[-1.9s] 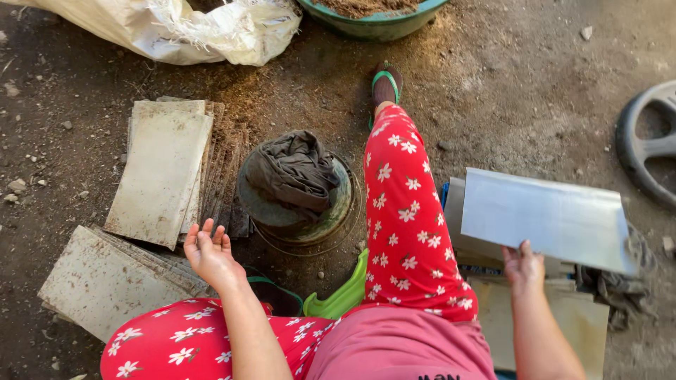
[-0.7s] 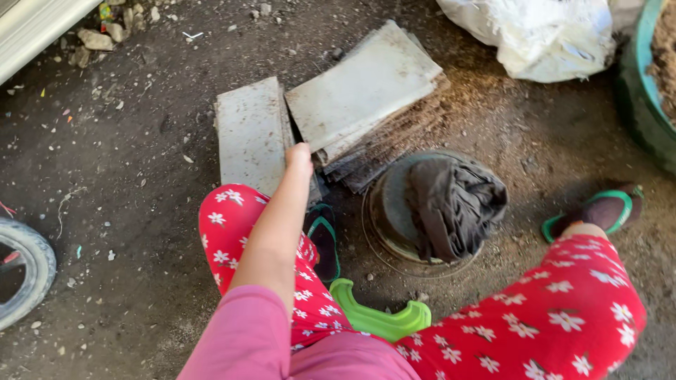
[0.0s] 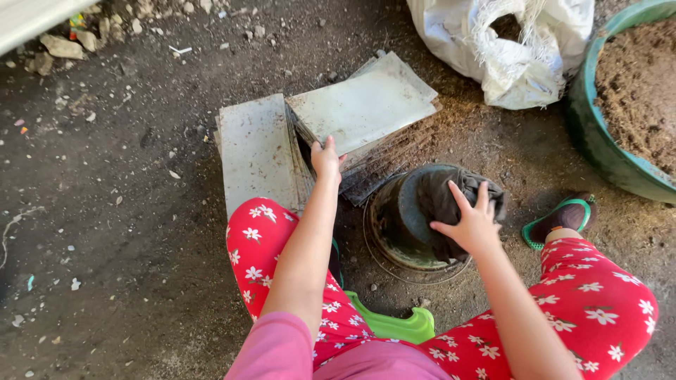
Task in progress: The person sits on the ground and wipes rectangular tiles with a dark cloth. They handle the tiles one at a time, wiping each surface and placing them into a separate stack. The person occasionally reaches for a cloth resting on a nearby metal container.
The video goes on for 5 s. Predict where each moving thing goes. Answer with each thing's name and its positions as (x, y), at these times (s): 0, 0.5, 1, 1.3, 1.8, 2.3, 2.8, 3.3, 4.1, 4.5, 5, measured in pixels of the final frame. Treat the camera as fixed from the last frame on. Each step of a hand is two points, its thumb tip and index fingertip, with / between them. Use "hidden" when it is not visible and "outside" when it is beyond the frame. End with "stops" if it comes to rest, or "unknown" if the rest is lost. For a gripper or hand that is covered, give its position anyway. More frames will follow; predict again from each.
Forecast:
dark cloth: (456, 206) (531, 139) (403, 210) (562, 167) (388, 197) (461, 143) (572, 155) (562, 172) (551, 163) (413, 195) (573, 159)
gray rectangular tile: (361, 108) (410, 172) (428, 192) (425, 202) (432, 210) (433, 221) (424, 203) (420, 196) (418, 197) (437, 200) (436, 206)
left hand: (328, 129)/(329, 133) (367, 214)/(367, 207) (381, 240)/(379, 229) (386, 256)/(381, 247) (379, 246)/(372, 229) (383, 243)/(376, 231) (395, 251)/(386, 242) (440, 158)/(421, 166) (373, 140)/(358, 144) (365, 209)/(362, 211) (362, 220)/(364, 225)
right hand: (437, 228)/(454, 183) (528, 161)/(565, 117) (393, 229)/(385, 211) (531, 156)/(524, 139) (377, 220)/(363, 202) (445, 171)/(436, 156) (550, 164)/(541, 145) (561, 182)/(562, 155) (549, 170)/(549, 143) (401, 209)/(386, 192) (536, 152)/(529, 134)

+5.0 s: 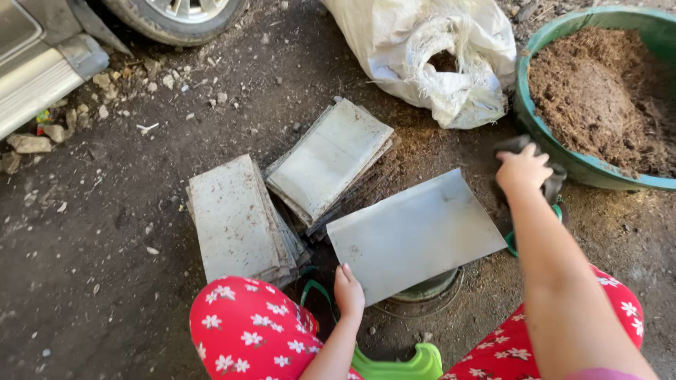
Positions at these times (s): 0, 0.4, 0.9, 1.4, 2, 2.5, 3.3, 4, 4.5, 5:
dark cloth: (528, 169) (381, 248) (523, 182) (475, 218) (397, 178) (489, 220) (559, 201) (527, 197) (445, 183) (437, 164)
gray rectangular tile: (415, 235) (416, 232) (399, 232) (387, 229) (437, 207) (410, 214) (414, 242) (412, 235) (415, 248) (400, 243)
left hand: (347, 262)/(350, 266) (346, 264)/(349, 267) (337, 258)/(337, 263) (327, 244)/(324, 247) (332, 216)/(332, 211) (319, 225)/(322, 224) (345, 249)/(350, 242) (355, 256)/(353, 247) (354, 261)/(353, 254) (329, 210)/(331, 203)
right hand: (493, 168)/(483, 153) (379, 275)/(360, 260) (494, 189)/(476, 170) (454, 230)/(443, 211) (398, 206)/(375, 187) (499, 204)/(497, 178) (547, 206)/(544, 182) (497, 189)/(485, 172) (428, 196)/(425, 185) (442, 176)/(423, 154)

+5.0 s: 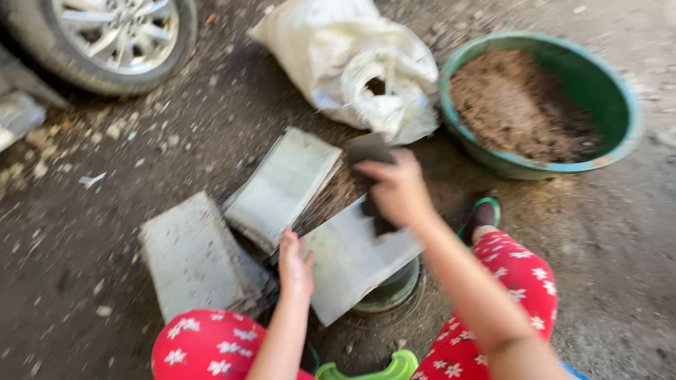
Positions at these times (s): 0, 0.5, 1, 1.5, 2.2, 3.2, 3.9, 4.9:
dark cloth: (375, 177) (295, 129) (437, 182) (439, 178) (330, 253) (419, 225) (325, 251) (373, 248)
left hand: (287, 235)/(290, 229) (103, 201)/(82, 191) (374, 246)/(391, 213) (368, 202)/(354, 186) (298, 270)/(295, 281) (295, 281)/(294, 290) (294, 281)/(292, 287) (296, 268)/(299, 267)
right hand: (381, 188)/(361, 170) (299, 156)/(273, 155) (445, 185)/(428, 167) (448, 186)/(435, 166) (322, 273)/(307, 265) (407, 249)/(397, 236) (316, 281)/(300, 273) (371, 274)/(362, 268)

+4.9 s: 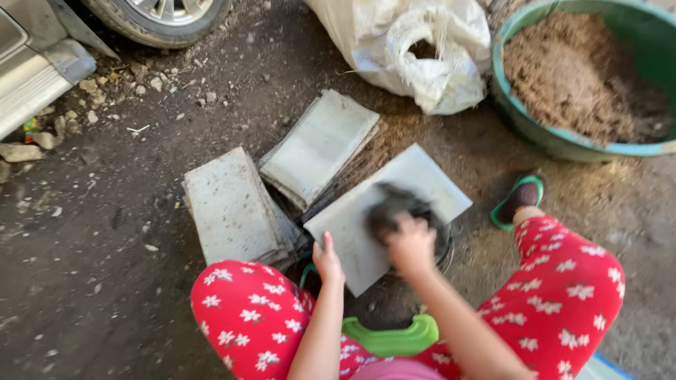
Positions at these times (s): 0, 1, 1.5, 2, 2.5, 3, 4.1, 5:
dark cloth: (404, 216) (438, 193) (436, 204) (434, 216) (434, 216) (434, 216) (430, 207) (430, 208)
gray rectangular tile: (387, 218) (337, 190) (472, 153) outside outside hidden hidden hidden
left hand: (326, 228)/(328, 228) (268, 225)/(273, 236) (356, 216)/(363, 202) (320, 192)/(322, 184) (282, 194)/(284, 184) (284, 173)/(282, 177) (327, 197)/(311, 205) (310, 203)/(311, 201)
right hand: (399, 241)/(390, 234) (443, 195)/(441, 169) (490, 235)/(487, 215) outside outside (504, 204)/(505, 189) (403, 219)/(406, 199) (405, 219)/(407, 200)

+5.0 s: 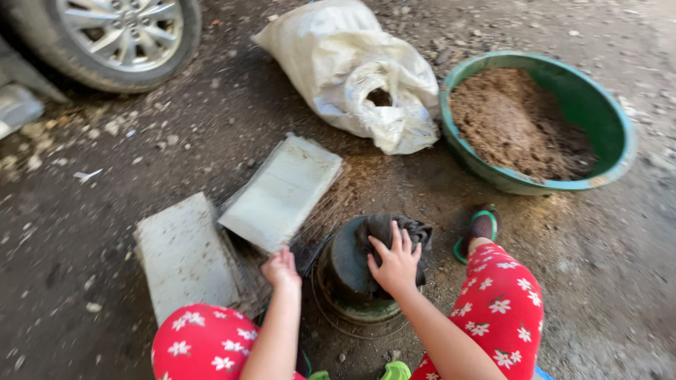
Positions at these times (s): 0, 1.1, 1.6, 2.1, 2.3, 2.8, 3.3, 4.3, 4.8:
dark cloth: (394, 245) (389, 240) (389, 238) (385, 215) (326, 267) (458, 196) (345, 273) (410, 221) (382, 229)
gray rectangular tile: (281, 192) (225, 120) (247, 169) (330, 239) (376, 252) (371, 265) (358, 252) (348, 256) (358, 250)
left hand: (275, 246)/(276, 243) (206, 150)/(192, 141) (219, 158)/(213, 153) (295, 268)/(291, 259) (314, 292)/(318, 294) (316, 306)/(317, 301) (311, 297)/(312, 298) (311, 296)/(312, 295) (341, 322)/(339, 318)
right hand: (370, 257)/(371, 238) (365, 252)/(365, 231) (370, 250)/(367, 229) (389, 228)/(383, 203) (324, 288)/(304, 268) (435, 191)/(426, 179) (342, 298)/(327, 290) (399, 240)/(385, 229) (392, 244)/(371, 227)

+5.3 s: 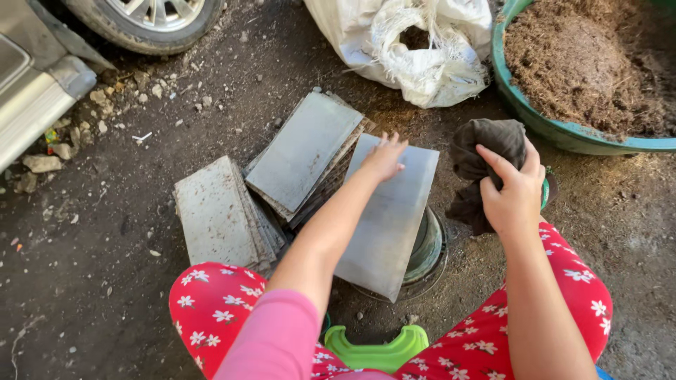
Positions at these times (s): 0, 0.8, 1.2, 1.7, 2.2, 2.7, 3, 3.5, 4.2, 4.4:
dark cloth: (486, 169) (389, 206) (349, 231) (478, 128) (443, 213) (469, 146) (344, 159) (503, 180) (468, 180) (364, 209)
gray rectangular tile: (382, 216) (390, 198) (396, 213) (390, 225) (379, 225) (372, 219) (397, 200) (380, 178) (373, 221) (373, 221)
left hand: (403, 170)/(410, 133) (333, 222)/(321, 225) (324, 244)/(324, 250) (324, 239)/(319, 241) (320, 239)/(312, 241) (305, 219)/(304, 215) (310, 197)/(306, 188) (301, 198)/(297, 194) (351, 226)/(347, 208) (346, 193)/(370, 190)
right hand: (486, 180)/(479, 149) (384, 222)/(364, 202) (333, 244)/(322, 234) (454, 145)/(447, 127) (423, 226)/(410, 213) (465, 149)/(452, 126) (348, 185)/(323, 162) (516, 173)/(517, 146) (480, 188)/(474, 156) (388, 217)/(370, 191)

